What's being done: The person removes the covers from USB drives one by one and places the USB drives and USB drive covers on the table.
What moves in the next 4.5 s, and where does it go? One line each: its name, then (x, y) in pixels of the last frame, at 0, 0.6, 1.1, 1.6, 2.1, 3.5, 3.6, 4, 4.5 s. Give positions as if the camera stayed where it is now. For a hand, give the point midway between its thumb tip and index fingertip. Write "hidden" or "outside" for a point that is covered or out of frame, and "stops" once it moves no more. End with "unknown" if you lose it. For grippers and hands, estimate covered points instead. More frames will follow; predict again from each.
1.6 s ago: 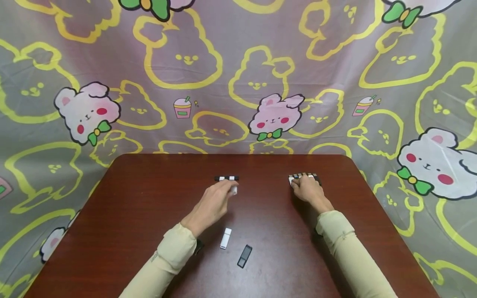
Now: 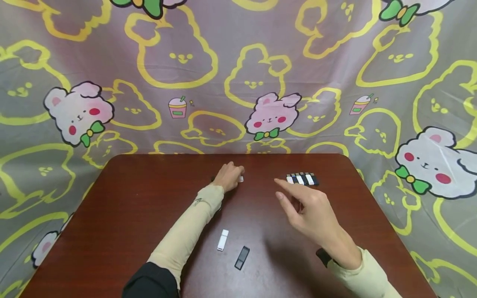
black USB drive: (243, 255) (243, 255) (243, 255) (243, 255) (242, 257) (257, 192) (257, 192) (258, 199) (260, 198)
black USB cap: (238, 265) (238, 265) (238, 265) (238, 265) (238, 266) (246, 191) (246, 191) (246, 199) (248, 198)
left hand: (241, 176) (240, 176) (220, 182) (207, 199) (211, 202) (251, 195) (251, 195) (254, 203) (255, 203)
right hand: (276, 190) (270, 208) (265, 207) (245, 242) (244, 256) (261, 194) (260, 195) (258, 202) (258, 203)

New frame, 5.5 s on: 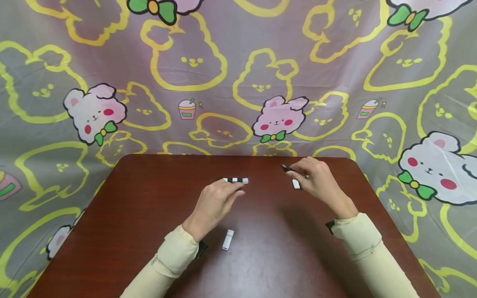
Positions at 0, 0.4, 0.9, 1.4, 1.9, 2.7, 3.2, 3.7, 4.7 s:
black USB drive: (290, 169) (289, 154) (290, 161) (289, 175) (288, 181) stops
black USB cap: hidden hidden (239, 198) (241, 200) (241, 201) (240, 199) (239, 198) (247, 184) (255, 172)
left hand: (245, 191) (239, 195) (242, 202) (240, 206) (240, 206) (239, 204) (241, 201) (251, 186) (257, 175)
right hand: (289, 174) (288, 160) (291, 165) (291, 176) (290, 182) (290, 184) (291, 182) (290, 161) (291, 177)

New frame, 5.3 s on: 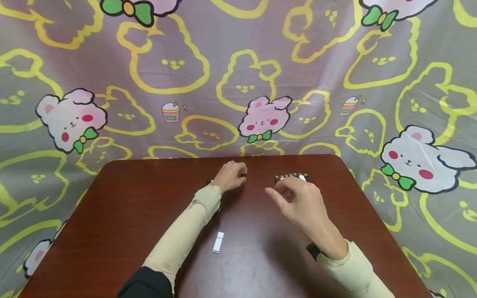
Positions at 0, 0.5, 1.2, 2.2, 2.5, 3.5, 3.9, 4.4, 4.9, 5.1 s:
white USB drive: (218, 244) (218, 244) (218, 244) (218, 244) (218, 244) (218, 244) (217, 247) (219, 228) (229, 203) (235, 199)
white USB cap: (221, 235) (221, 235) (221, 235) (221, 235) (221, 235) (221, 235) (221, 239) (226, 223) (239, 201) (244, 198)
left hand: (245, 177) (244, 180) (241, 181) (218, 184) (214, 192) (207, 201) (208, 202) (211, 201) (220, 199) (227, 198)
right hand: (271, 194) (267, 203) (268, 206) (269, 196) (257, 197) (218, 236) (218, 245) (223, 228) (234, 205) (239, 203)

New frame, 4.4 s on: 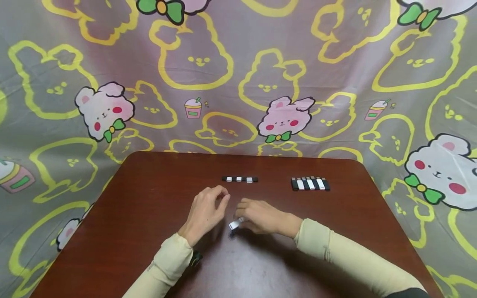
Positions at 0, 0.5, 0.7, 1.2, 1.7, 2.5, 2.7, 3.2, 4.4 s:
white USB drive: (234, 224) (246, 201) (251, 197) (261, 200) (264, 194) (260, 197) (259, 198) (258, 201) (298, 188)
white USB cap: (241, 220) (255, 200) (261, 197) (270, 200) (256, 199) (255, 197) (254, 198) (254, 201) (218, 175)
left hand: (228, 197) (236, 196) (243, 196) (257, 200) (256, 203) (261, 202) (260, 203) (259, 204) (224, 179)
right hand: (237, 225) (250, 203) (255, 201) (260, 203) (258, 198) (260, 198) (259, 201) (259, 206) (296, 189)

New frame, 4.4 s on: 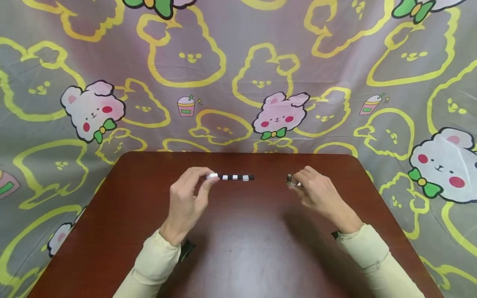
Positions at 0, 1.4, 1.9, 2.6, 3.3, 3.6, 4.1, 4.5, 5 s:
white USB drive: (294, 185) (289, 172) (286, 179) stops
white USB cap: (212, 175) (233, 198) (233, 199) (231, 196) (234, 193) (238, 184) (249, 173) (254, 169) (259, 169)
left hand: (219, 179) (238, 200) (238, 201) (235, 200) (236, 196) (240, 185) (249, 174) (255, 171) (260, 170)
right hand: (292, 187) (290, 172) (286, 176) (284, 178) (286, 176) (287, 170) (294, 172) (299, 176) (298, 181)

